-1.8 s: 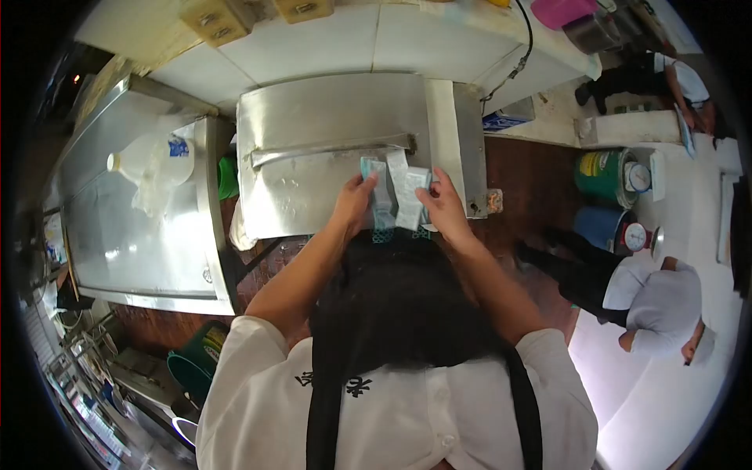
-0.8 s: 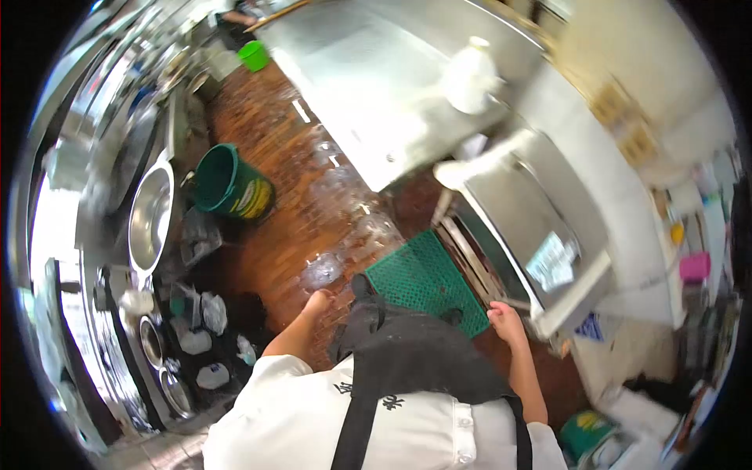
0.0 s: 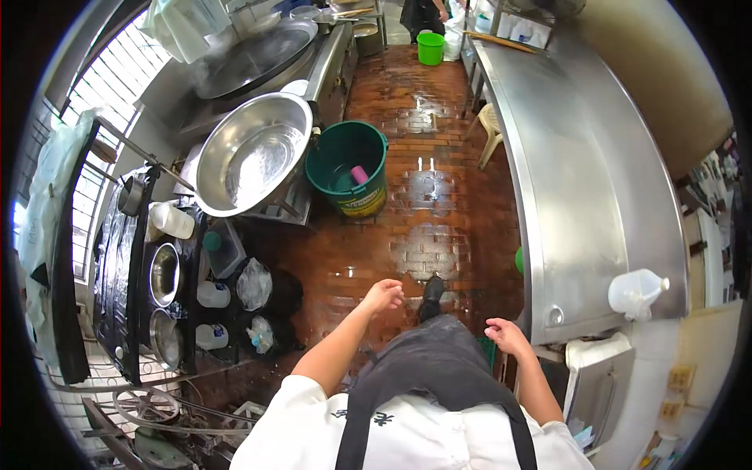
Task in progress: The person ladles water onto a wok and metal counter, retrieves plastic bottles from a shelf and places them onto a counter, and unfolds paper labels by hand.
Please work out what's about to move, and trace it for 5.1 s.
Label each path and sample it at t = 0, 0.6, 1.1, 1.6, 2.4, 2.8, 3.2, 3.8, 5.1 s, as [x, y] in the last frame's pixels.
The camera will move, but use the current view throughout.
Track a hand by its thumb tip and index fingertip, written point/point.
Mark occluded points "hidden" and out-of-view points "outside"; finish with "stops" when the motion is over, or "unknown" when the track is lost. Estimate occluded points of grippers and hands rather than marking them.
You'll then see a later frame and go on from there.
steel water ladle: hidden [325, 22] [325, 22] [325, 22] [325, 22] [325, 22] [325, 22] [325, 23] [335, 54]
left hand: [397, 289]/[399, 286] [343, 295]/[343, 298] [361, 147]/[362, 150] [382, 119]/[383, 123] [342, 66]/[342, 71] [352, 56]/[351, 60] [367, 56]/[366, 60] [371, 52]/[369, 57] [340, 39]/[342, 40]
right hand: [485, 332]/[487, 322] [444, 152]/[440, 147] [455, 82]/[454, 80] [448, 40]/[445, 39] [379, 14]/[375, 15] [353, 19]/[350, 17] [348, 25]/[342, 21] [345, 19]/[342, 18] [345, 7]/[338, 13]

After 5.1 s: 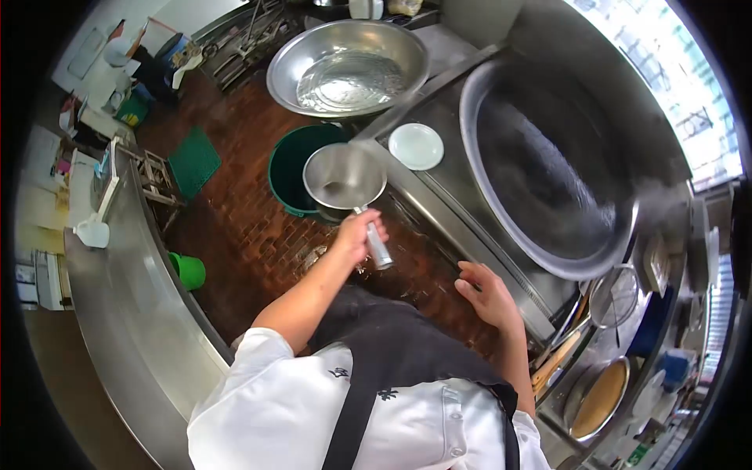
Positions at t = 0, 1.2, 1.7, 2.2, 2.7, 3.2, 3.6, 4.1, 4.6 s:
steel water ladle: [345, 179] [301, 204] [299, 211] [299, 210] [301, 211] [300, 209] [301, 210] [305, 204] [301, 170]
small faucet handle: [335, 125] hidden hidden [347, 144] [345, 144] [349, 144] [349, 144] [343, 139] [343, 139]
left hand: [377, 211]/[375, 215] [295, 223]/[297, 236] [291, 229]/[294, 243] [291, 227]/[294, 240] [294, 229]/[297, 243] [293, 226]/[296, 240] [294, 229]/[299, 242] [297, 224]/[299, 235] [303, 193]/[302, 192]
right hand: [459, 285]/[463, 265] [331, 135]/[331, 141] [340, 140]/[344, 144] [348, 148]/[350, 142] [346, 146]/[348, 140] [346, 141]/[352, 135] [345, 139]/[352, 133] [319, 168]/[316, 157] [370, 169]/[361, 151]

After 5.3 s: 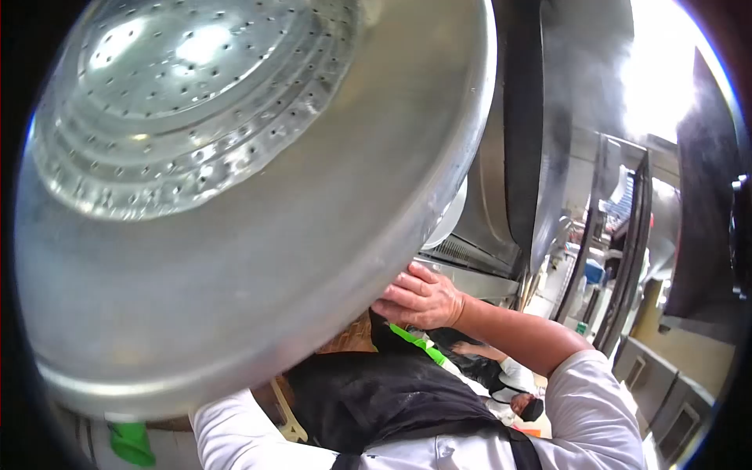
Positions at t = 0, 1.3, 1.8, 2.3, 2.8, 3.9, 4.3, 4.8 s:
steel water ladle: hidden [344, 430] [520, 358] [537, 316] [541, 304] [548, 268] [491, 215] [540, 265]
shallow white bowl: [448, 216] [448, 216] [448, 216] [448, 216] [423, 188] [583, 248] [619, 283] [620, 358]
left hand: [196, 241]/[194, 238] [386, 463]/[370, 468] [503, 428]/[497, 431] [520, 398]/[510, 398] [526, 382]/[515, 378] [519, 363]/[510, 345] [468, 293]/[461, 287] [536, 313]/[546, 300]
right hand: [398, 306]/[372, 304] [420, 319]/[418, 308] [492, 204]/[457, 193] [449, 180]/[426, 176] [445, 202]/[448, 190] [566, 259]/[585, 236] [608, 301]/[607, 292] [614, 375]/[615, 371]

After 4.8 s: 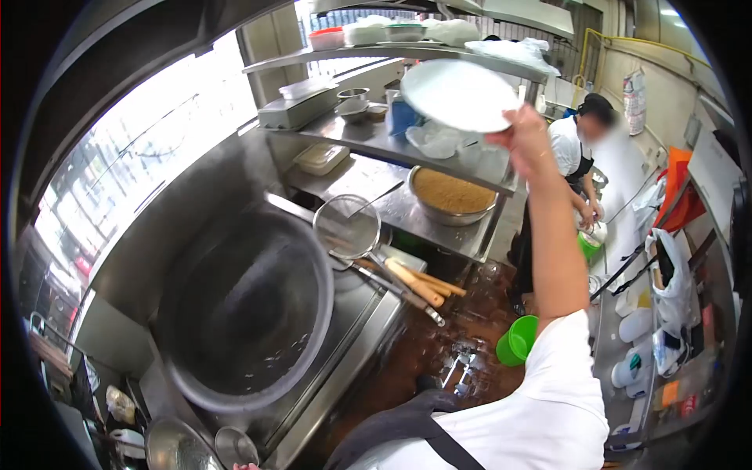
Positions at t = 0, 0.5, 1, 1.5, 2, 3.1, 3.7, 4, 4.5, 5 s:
steel water ladle: [236, 448] [239, 441] [239, 441] [239, 441] [239, 441] [186, 465] [166, 453] [168, 450] outside outside
shallow white bowl: [461, 95] [573, 56] [514, 49] [505, 46] hidden hidden hidden hidden hidden hidden
left hand: [249, 461]/[238, 461] [284, 392]/[266, 387] [294, 396]/[275, 394] [302, 428]/[286, 427] [306, 465]/[296, 467] outside outside outside outside outside
right hand: [503, 108]/[498, 100] [584, 54]/[580, 54] [531, 41]/[530, 48] [520, 44]/[527, 50] [492, 52]/[487, 45] [238, 451]/[237, 447] [215, 432]/[218, 428] [228, 437]/[227, 437] [297, 440]/[286, 423] outside

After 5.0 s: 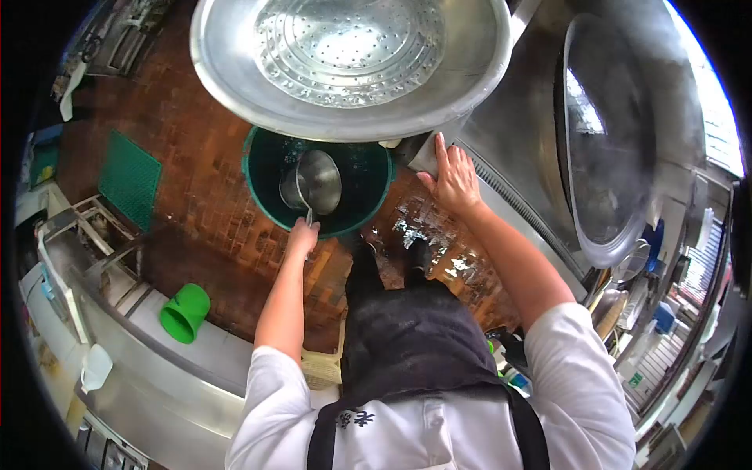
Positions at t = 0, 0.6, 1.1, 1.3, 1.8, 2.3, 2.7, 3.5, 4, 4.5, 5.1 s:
steel water ladle: [313, 183] [322, 176] [331, 170] [335, 167] [400, 258] [541, 231] [571, 196] [530, 200] [492, 206] [477, 212] [485, 208]
left hand: [316, 223]/[305, 224] [330, 184]/[323, 184] [323, 196]/[320, 189] [326, 218]/[321, 206] [387, 329]/[372, 321] [494, 306]/[486, 289] [531, 268]/[530, 242] [501, 263]/[490, 257] [467, 266]/[455, 266] [446, 274]/[440, 271] [454, 270]/[448, 265]
right hand: [421, 174]/[442, 134] [420, 177]/[438, 140] [425, 174]/[444, 133] [426, 174]/[446, 134] [437, 174]/[451, 140] [487, 163]/[484, 154] [509, 217]/[512, 204] [531, 261]/[553, 250] [541, 264]/[555, 251] [530, 260]/[549, 250] [529, 261]/[550, 250]

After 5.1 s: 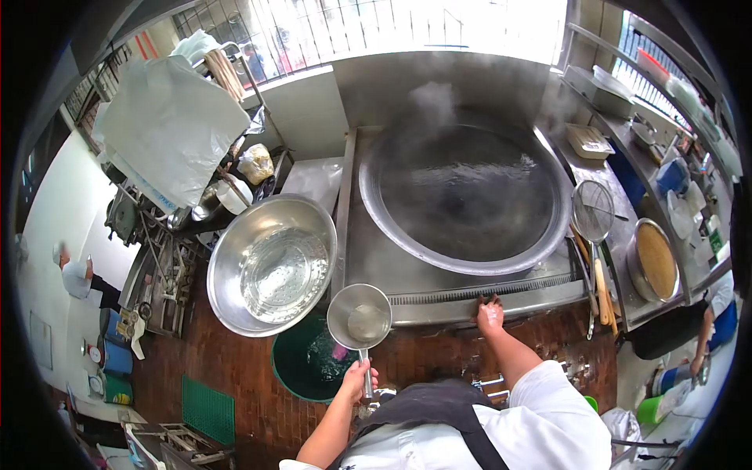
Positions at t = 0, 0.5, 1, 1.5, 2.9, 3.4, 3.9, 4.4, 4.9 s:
steel water ladle: [360, 317] [360, 318] [345, 325] [386, 312] [323, 370] [328, 364] [335, 356] [317, 365] [351, 309]
left hand: [366, 359]/[370, 361] [363, 360]/[373, 360] [393, 348]/[396, 342] [439, 336]/[435, 328] [339, 379]/[334, 384] [347, 378]/[342, 378] [326, 384]/[325, 378] [335, 404]/[328, 402] [370, 362]/[360, 356]
right hand: [472, 320]/[482, 297] [428, 340]/[432, 324] [402, 369]/[405, 342] [444, 356]/[438, 338] [360, 328]/[346, 308] [370, 330]/[354, 310] [359, 329]/[344, 309] [370, 332]/[360, 311] [513, 339]/[508, 324]

